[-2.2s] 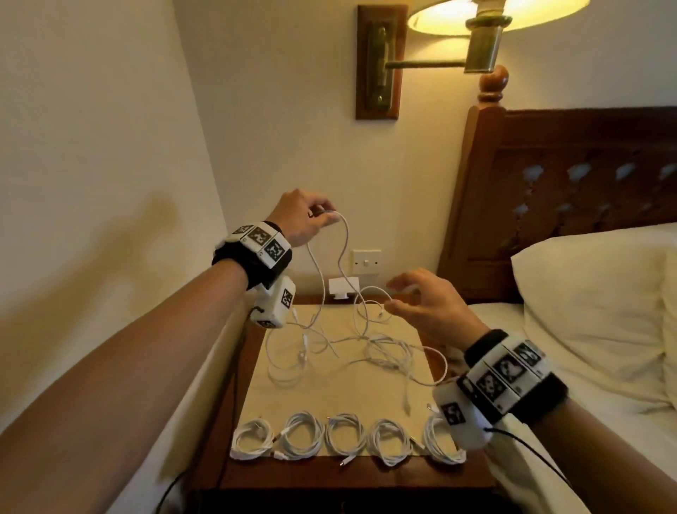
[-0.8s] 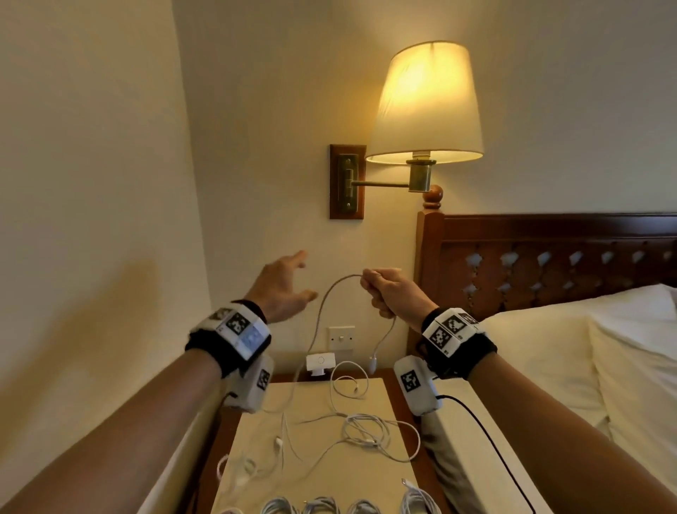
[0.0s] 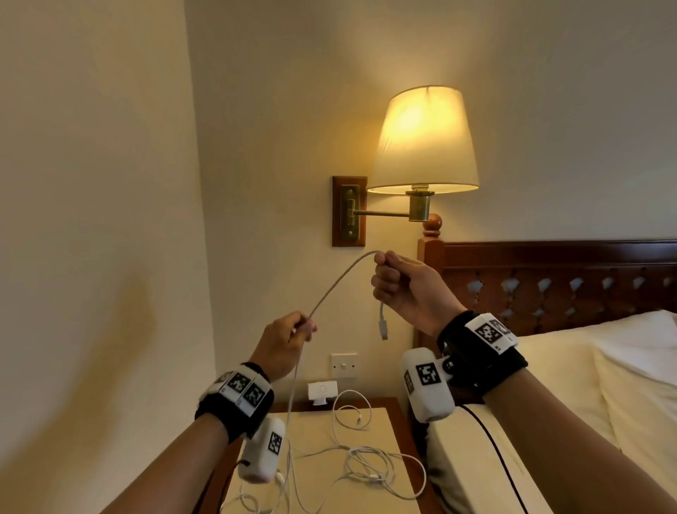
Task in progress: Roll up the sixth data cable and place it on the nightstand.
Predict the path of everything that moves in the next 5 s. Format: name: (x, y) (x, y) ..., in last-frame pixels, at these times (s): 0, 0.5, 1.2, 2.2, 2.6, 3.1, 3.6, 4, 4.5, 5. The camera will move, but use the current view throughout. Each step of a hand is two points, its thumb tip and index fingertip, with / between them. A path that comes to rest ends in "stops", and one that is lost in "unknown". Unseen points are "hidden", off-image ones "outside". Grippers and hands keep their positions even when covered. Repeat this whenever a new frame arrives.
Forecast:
white data cable: (320, 304) (370, 317) (356, 266) (375, 298) (357, 288) (361, 276) (357, 277) (351, 308) (356, 309) (361, 311)
left hand: (311, 321)/(316, 332) (357, 328)/(330, 346) (351, 221)/(339, 238) (374, 323)/(368, 339) (359, 258)/(351, 263) (330, 292)/(335, 309) (325, 336)/(331, 365) (318, 322)/(311, 333) (314, 340)/(304, 334) (325, 315)/(285, 297)
right hand: (388, 254)/(378, 261) (382, 262)/(368, 274) (373, 249)/(357, 263) (385, 259)/(373, 276) (368, 255)/(361, 278) (395, 249)/(394, 262) (396, 257)/(391, 270) (382, 293)/(381, 307) (386, 298)/(382, 310) (386, 290)/(380, 302)

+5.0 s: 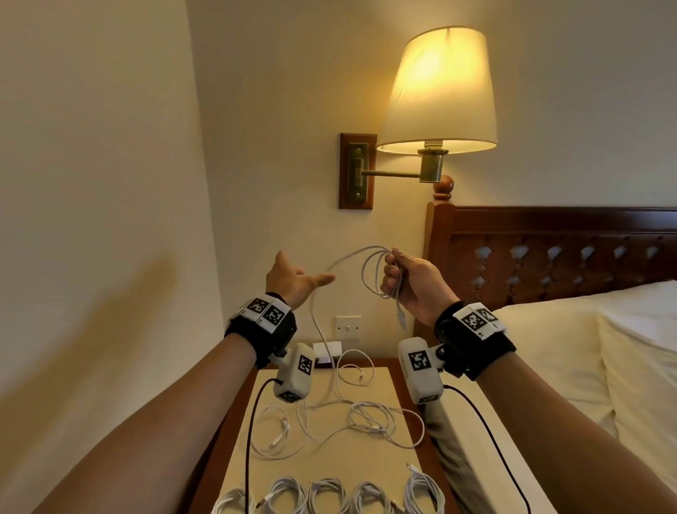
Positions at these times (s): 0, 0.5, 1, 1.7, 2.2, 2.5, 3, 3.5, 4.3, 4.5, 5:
white data cable: (368, 269) (360, 269) (368, 283) (360, 308) (349, 298) (338, 290) (341, 287) (345, 293) (352, 298) (351, 298) (393, 272)
left hand: (332, 273)/(291, 256) (337, 275)/(343, 288) (317, 331)/(318, 352) (367, 291)/(360, 272) (347, 261)/(353, 288) (329, 256)/(329, 282) (326, 253)/(329, 287) (330, 260)/(336, 294) (334, 264)/(340, 296) (335, 266)/(343, 296) (292, 306)/(298, 321)
right hand: (395, 249)/(389, 260) (389, 241)/(384, 256) (397, 259)/(390, 269) (363, 274)/(354, 297) (357, 259)/(347, 284) (355, 280)/(352, 282) (351, 282)/(355, 277) (352, 288)/(366, 282) (370, 280)/(358, 301) (374, 278)/(351, 289) (422, 254)/(412, 261)

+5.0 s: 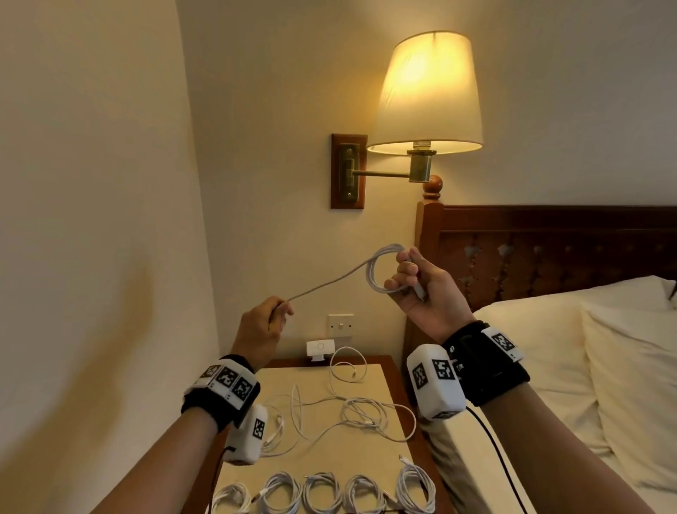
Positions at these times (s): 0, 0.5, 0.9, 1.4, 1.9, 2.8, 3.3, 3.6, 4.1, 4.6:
white data cable: (383, 268) (360, 316) (353, 317) (349, 306) (352, 295) (360, 302) (348, 289) (352, 293) (337, 302) (337, 297)
left hand: (285, 303)/(291, 317) (354, 293)/(347, 314) (330, 296)/(331, 291) (336, 289)/(352, 297) (352, 274)/(355, 297) (337, 282)/(349, 298) (326, 282)/(330, 299) (324, 286)/(335, 295) (312, 282)/(321, 290) (311, 271)/(315, 280)
right hand: (410, 250)/(400, 257) (361, 292)/(349, 312) (358, 286)/(355, 312) (361, 271)/(356, 293) (362, 256)/(358, 289) (358, 264)/(365, 295) (365, 262)/(355, 279) (363, 268)/(353, 283) (364, 305)/(350, 307) (363, 296)/(348, 306)

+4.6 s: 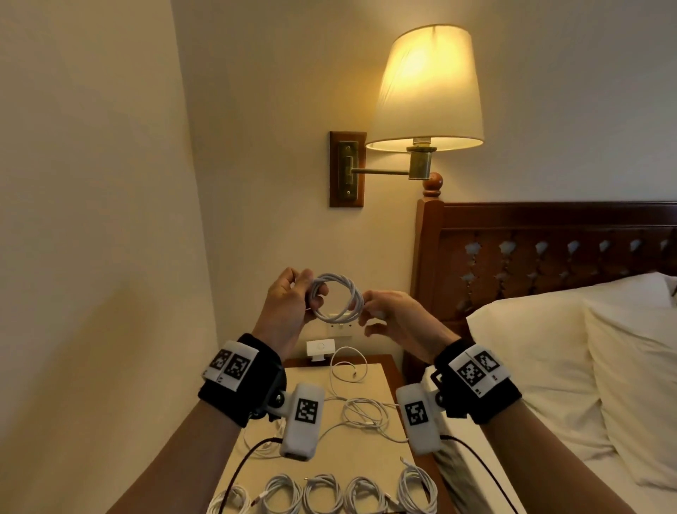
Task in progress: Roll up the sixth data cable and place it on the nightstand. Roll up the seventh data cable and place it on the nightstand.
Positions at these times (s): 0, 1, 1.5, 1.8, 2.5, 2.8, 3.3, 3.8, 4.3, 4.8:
white data cable: (335, 298) (344, 301) (340, 314) (342, 349) (246, 453) (228, 491) stops
white data cable: (364, 414) (364, 414) (364, 414) (364, 414) (364, 414) (364, 414) (364, 414) (364, 414) (364, 414) (334, 377)
left hand: (309, 272)/(313, 281) (314, 298)/(321, 305) (318, 319)/(334, 316) (320, 329)/(342, 344) (250, 466)/(251, 475) (236, 509)/(239, 504) (247, 502)/(241, 494) (288, 418)/(289, 424) (301, 406)/(299, 424) (320, 288)/(325, 302)
right hand: (362, 297)/(347, 307) (368, 274)/(358, 295) (360, 286)/(345, 304) (360, 323)/(346, 338) outside outside outside outside outside (405, 475)/(401, 469)

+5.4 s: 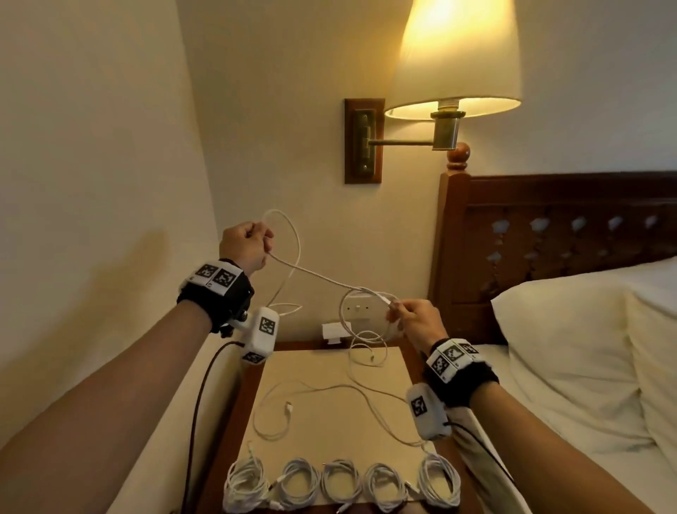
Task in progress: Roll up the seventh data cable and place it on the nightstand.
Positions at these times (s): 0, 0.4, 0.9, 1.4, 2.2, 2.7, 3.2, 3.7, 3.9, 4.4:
white data cable: (338, 284) (361, 288) (362, 264) (356, 223) (317, 286) (325, 379) (356, 365) (329, 330) (336, 332) (404, 362)
left hand: (261, 225)/(275, 239) (337, 271)/(319, 254) (338, 230)/(344, 231) (313, 169)/(316, 163) (321, 310)/(318, 291) (277, 302)/(287, 330) (345, 322)/(345, 341) (280, 339)/(282, 355) (303, 368)/(301, 397) (416, 400)/(391, 427)
right hand: (390, 300)/(387, 321) (375, 245)/(382, 269) (376, 248)/(374, 256) (414, 219)/(405, 229) (415, 234)/(403, 260) (391, 384)/(396, 412) (382, 335)/(391, 370) (436, 332)/(431, 357) (433, 318)/(409, 324) (388, 315)/(379, 342)

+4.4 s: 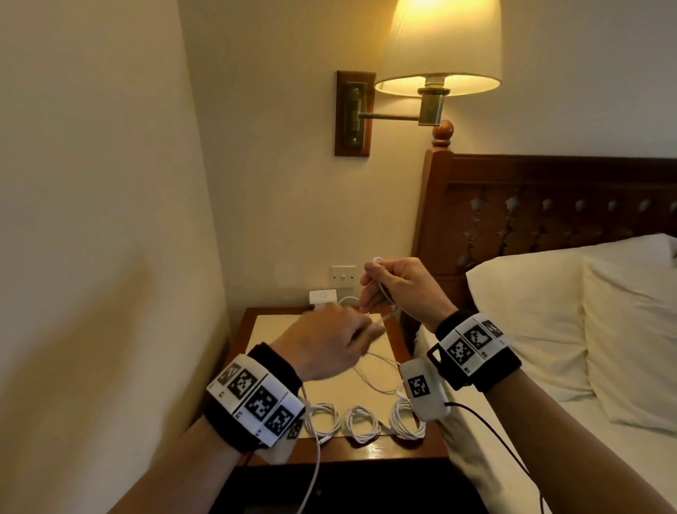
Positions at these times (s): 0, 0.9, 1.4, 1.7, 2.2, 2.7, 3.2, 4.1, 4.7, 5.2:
white data cable: (381, 307) (372, 289) (347, 280) (357, 256) (380, 266) (373, 286) (360, 284) (385, 292) (376, 242) (374, 272)
left hand: (387, 328)/(365, 350) (370, 267)/(349, 274) (346, 237)/(345, 267) (331, 260)/(330, 285) (371, 335)/(353, 360) (365, 253)/(352, 268) (337, 264)/(330, 287) (385, 266)/(363, 274) (317, 289)/(320, 312) (385, 277)/(366, 291)
right hand: (368, 263)/(359, 286) (363, 259)/(352, 290) (365, 245)/(358, 259) (389, 234)/(388, 242) (390, 228)/(379, 247) (366, 247)/(358, 279) (378, 249)/(383, 265) (365, 256)/(358, 284) (405, 209)/(399, 222) (364, 241)/(355, 268)

